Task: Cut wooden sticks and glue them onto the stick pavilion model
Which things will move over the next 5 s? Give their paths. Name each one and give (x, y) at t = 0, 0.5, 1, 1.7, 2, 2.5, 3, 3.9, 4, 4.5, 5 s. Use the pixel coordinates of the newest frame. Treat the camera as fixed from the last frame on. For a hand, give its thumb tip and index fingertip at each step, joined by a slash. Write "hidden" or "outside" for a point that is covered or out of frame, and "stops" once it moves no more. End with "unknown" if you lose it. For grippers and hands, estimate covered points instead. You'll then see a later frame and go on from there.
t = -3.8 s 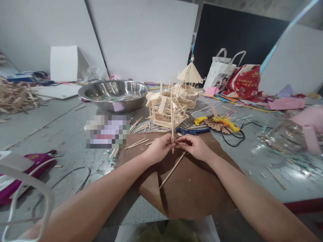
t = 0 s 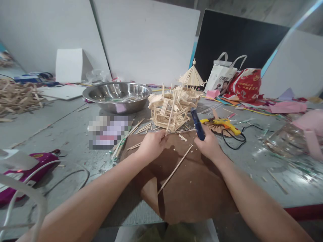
blue pipe cutter: (198, 125) (181, 137) (181, 139) (181, 139) (181, 139) (184, 135) (182, 137) (184, 137) (184, 137) (186, 136) (190, 130)
long wooden stick: (171, 113) (184, 121) (186, 122) (184, 121) (184, 121) (187, 119) (187, 120) (192, 121) (191, 123) (178, 131) (177, 131)
left hand: (167, 138)/(166, 143) (163, 141)/(163, 140) (165, 141)/(164, 140) (164, 141)/(163, 140) (164, 141)/(163, 141) (169, 135)/(167, 138) (170, 137)/(170, 138) (172, 138)/(170, 143) (171, 138)/(168, 143) (163, 144)/(159, 146) (165, 150)/(161, 150)
right hand: (197, 138)/(194, 126) (189, 149)/(184, 131) (188, 149)/(183, 131) (188, 147)/(184, 133) (188, 148)/(185, 135) (191, 146)/(188, 138) (190, 147)/(186, 136) (190, 147)/(186, 132) (190, 146)/(187, 132) (193, 144)/(191, 134) (195, 141)/(194, 128)

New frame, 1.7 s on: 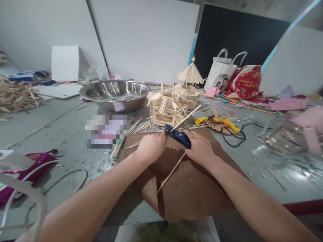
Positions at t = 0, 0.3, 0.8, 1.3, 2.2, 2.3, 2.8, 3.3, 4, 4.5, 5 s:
blue pipe cutter: (180, 137) (180, 137) (184, 133) (181, 136) (183, 135) (183, 135) (185, 134) (189, 129) (211, 121) (194, 128) (194, 128)
long wooden stick: (184, 120) (183, 119) (186, 117) (186, 118) (191, 120) (190, 121) (177, 129) (177, 130) (182, 134) (168, 123) (175, 118)
left hand: (163, 140)/(162, 139) (163, 139)/(162, 140) (168, 133)/(166, 137) (170, 136)/(169, 136) (171, 137)/(170, 141) (170, 136)/(167, 142) (162, 143)/(158, 145) (165, 148)/(161, 149) (161, 148)/(161, 150) (171, 141)/(169, 144) (173, 145)/(174, 148)
right hand: (187, 146)/(184, 131) (188, 146)/(184, 134) (190, 144)/(187, 136) (189, 146)/(185, 135) (189, 145)/(186, 130) (189, 144)/(187, 130) (193, 142)/(191, 132) (194, 139)/(193, 126) (203, 128)/(202, 124) (194, 141)/(184, 132) (193, 142)/(184, 131)

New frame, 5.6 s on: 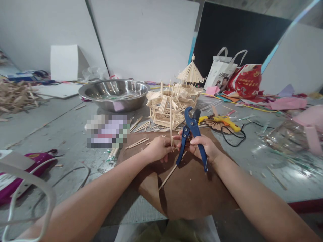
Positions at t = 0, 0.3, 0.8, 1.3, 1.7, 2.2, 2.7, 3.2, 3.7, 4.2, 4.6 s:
blue pipe cutter: (192, 127) (192, 127) (192, 127) (191, 129) (190, 131) (190, 129) (203, 123) (187, 135) (184, 143) (183, 144) (184, 140)
long wooden stick: (171, 124) (171, 124) (178, 126) (180, 126) (182, 126) (183, 125) (171, 117) (179, 126) (183, 132) (184, 133) (187, 126)
short wooden stick: (172, 143) (172, 143) (174, 142) (175, 141) (177, 139) (177, 139) (168, 142) (167, 152) (166, 157) (165, 159) (160, 156)
left hand: (176, 149)/(176, 152) (176, 148)/(177, 152) (177, 149)/(177, 153) (175, 149)/(176, 154) (176, 150)/(174, 155) (174, 146)/(174, 153) (172, 138)/(172, 145) (173, 150)/(172, 156) (172, 155)/(170, 162) (172, 156)/(169, 162) (171, 155)/(171, 156)
right hand: (192, 143)/(183, 133) (193, 143)/(182, 132) (192, 143)/(182, 132) (193, 145)/(180, 134) (192, 145)/(179, 136) (193, 144)/(180, 135) (196, 139)/(191, 126) (193, 146)/(185, 130) (193, 151)/(180, 137) (192, 152)/(181, 140) (190, 149)/(182, 136)

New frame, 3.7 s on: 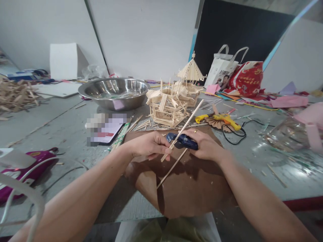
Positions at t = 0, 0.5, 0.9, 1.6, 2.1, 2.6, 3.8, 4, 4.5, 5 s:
blue pipe cutter: (184, 141) (183, 142) (183, 138) (184, 133) (182, 134) stops
long wooden stick: (183, 130) (184, 131) (187, 124) (189, 117) stops
left hand: (172, 153)/(169, 160) (172, 155)/(169, 160) (171, 153)/(171, 154) (172, 137)/(173, 133) (176, 135)/(178, 136) (177, 133)/(176, 140) (176, 134)/(174, 141) (176, 135)/(176, 140) (176, 134)/(176, 139) (176, 135)/(174, 141)
right hand: (193, 149)/(180, 136) (192, 150)/(180, 138) (190, 147)/(182, 135) (190, 143)/(186, 132) (189, 144)/(184, 133) (190, 145)/(183, 134) (189, 145)/(183, 134) (189, 146)/(185, 137) (189, 144)/(184, 131) (189, 145)/(183, 131)

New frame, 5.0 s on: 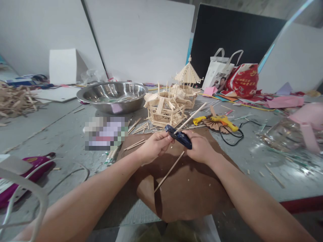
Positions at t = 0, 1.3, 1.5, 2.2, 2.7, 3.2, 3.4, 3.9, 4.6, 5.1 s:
blue pipe cutter: (180, 137) (180, 137) (180, 138) (179, 141) (180, 137) (182, 140) (183, 141) (186, 134) (188, 132) (188, 132)
long wooden stick: (188, 120) (189, 121) (189, 121) (189, 122) (190, 121) (191, 123) (192, 124) (190, 123) (179, 138) (178, 142)
left hand: (173, 138)/(172, 144) (174, 138)/(173, 144) (174, 139)/(172, 145) (170, 141)/(169, 150) (174, 139)/(172, 146) (173, 144)/(172, 151) (173, 144)/(171, 153) (174, 138)/(173, 146) (171, 143)/(168, 147) (173, 145)/(168, 148)
right hand: (187, 148)/(180, 133) (187, 148)/(180, 133) (186, 148)/(180, 133) (185, 150)/(179, 139) (188, 148)/(179, 133) (189, 149)/(177, 134) (189, 148)/(178, 131) (186, 143)/(189, 129) (181, 141)/(180, 137) (180, 143)/(181, 145)

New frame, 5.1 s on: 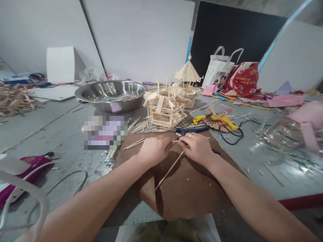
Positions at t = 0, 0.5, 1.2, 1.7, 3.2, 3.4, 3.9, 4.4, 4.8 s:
long wooden stick: (178, 141) (179, 142) (182, 137) (179, 146) stops
left hand: (173, 144)/(168, 147) (173, 143)/(167, 147) (166, 130)/(170, 134) (163, 127)/(165, 136) (164, 139)/(168, 135) (164, 138)/(168, 134) stops
right hand: (179, 142)/(181, 144) (180, 142)/(183, 146) (181, 140)/(177, 135) (181, 147)/(173, 133) (181, 149)/(171, 139) (182, 148)/(172, 139) (182, 149)/(172, 139) (182, 148)/(171, 140) (183, 149)/(174, 143)

